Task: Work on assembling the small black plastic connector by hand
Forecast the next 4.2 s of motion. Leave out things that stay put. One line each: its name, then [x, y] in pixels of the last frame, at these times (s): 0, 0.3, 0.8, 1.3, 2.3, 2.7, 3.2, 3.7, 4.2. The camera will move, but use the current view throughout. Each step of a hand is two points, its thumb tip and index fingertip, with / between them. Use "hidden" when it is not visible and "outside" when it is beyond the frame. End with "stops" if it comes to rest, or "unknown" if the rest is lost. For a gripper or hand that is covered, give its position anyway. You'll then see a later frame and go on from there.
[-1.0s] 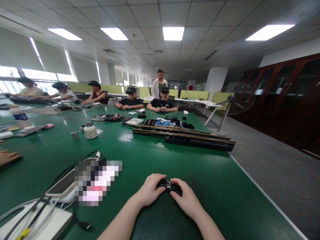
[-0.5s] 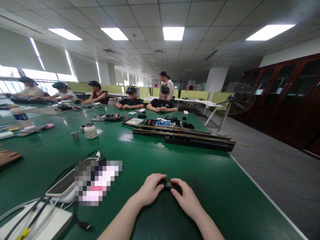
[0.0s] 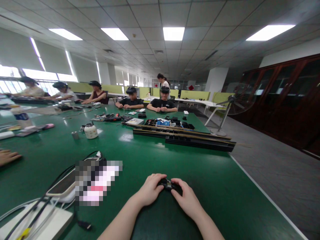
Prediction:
small dark gray insert: [169, 183] [169, 182] [169, 184] [169, 184] [176, 180] [182, 175] [190, 171] stops
left hand: [161, 187]/[167, 177] [161, 188]/[167, 177] [165, 192]/[167, 180] [164, 191]/[167, 178] [165, 194]/[169, 182] [165, 193]/[169, 182] [164, 191]/[169, 181] stops
right hand: [174, 190]/[170, 181] [174, 190]/[171, 180] [173, 191]/[170, 182] [172, 191]/[170, 183] [175, 182]/[176, 179] [183, 177]/[183, 173] [190, 174]/[191, 170] stops

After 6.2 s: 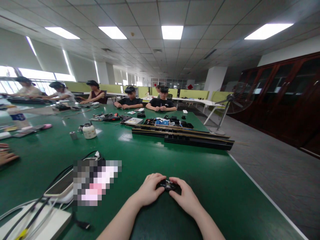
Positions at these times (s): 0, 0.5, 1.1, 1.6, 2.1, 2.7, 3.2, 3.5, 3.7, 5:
small dark gray insert: [170, 183] [169, 182] [169, 183] [168, 183] [169, 184] [173, 180] [179, 175] [181, 174] [182, 173] [186, 171]
right hand: [172, 192]/[169, 179] [173, 189]/[169, 180] [172, 190]/[170, 180] [170, 190]/[168, 183] [170, 191]/[168, 187] [173, 183]/[172, 179] [179, 176]/[179, 173] [183, 174]/[182, 172] [184, 173]/[183, 171] [187, 172]/[186, 170]

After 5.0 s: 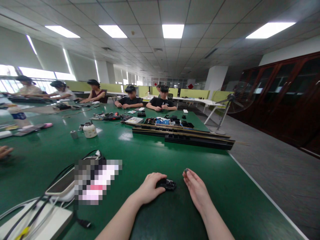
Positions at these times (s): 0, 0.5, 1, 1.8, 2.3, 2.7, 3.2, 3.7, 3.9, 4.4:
small dark gray insert: [186, 171] [183, 171] [174, 178] [170, 182] stops
right hand: [187, 172]/[187, 170] [185, 173]/[184, 170] [174, 181]/[174, 177] [173, 192]/[169, 181] [172, 190]/[170, 179] [172, 190]/[170, 179] [172, 189]/[170, 180] stops

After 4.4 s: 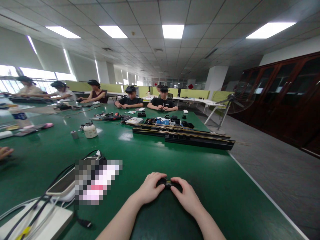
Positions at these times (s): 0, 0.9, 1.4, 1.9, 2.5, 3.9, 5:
small dark gray insert: [169, 182] [170, 183] [171, 183] [176, 178] [180, 175] [183, 172] [175, 176]
right hand: [173, 187]/[170, 180] [171, 192]/[169, 185] [172, 187]/[171, 183] [175, 180]/[175, 177] [181, 175]/[181, 172] [184, 174]/[183, 170] [176, 180]/[176, 175]

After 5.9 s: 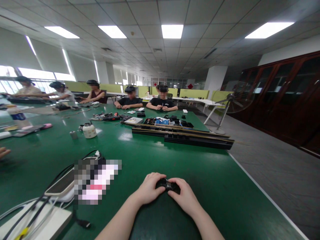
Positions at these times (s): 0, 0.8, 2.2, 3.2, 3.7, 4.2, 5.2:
small dark gray insert: hidden [169, 180] [168, 180] [169, 182] [169, 181] [174, 177] [182, 171]
left hand: [163, 189]/[167, 177] [162, 184]/[165, 174] [161, 183]/[165, 174] [162, 189]/[165, 175] [163, 190]/[166, 178] [163, 189]/[167, 178] [164, 187]/[167, 177]
right hand: [171, 192]/[168, 183] [172, 190]/[171, 176] [177, 186]/[172, 177] [171, 189]/[169, 183] [170, 189]/[169, 185] [174, 180]/[174, 177] [184, 172]/[183, 169]

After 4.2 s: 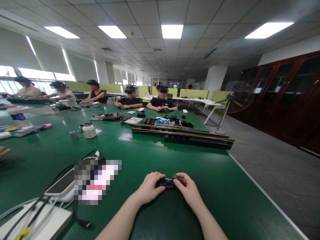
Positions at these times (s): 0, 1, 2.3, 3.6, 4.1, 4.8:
small dark gray insert: [174, 177] [182, 171] [183, 171] [181, 172] [177, 174] hidden
right hand: [174, 179]/[174, 177] [184, 172]/[183, 169] [184, 172]/[183, 169] [183, 173]/[183, 170] [177, 176]/[177, 172] [170, 187]/[167, 182]

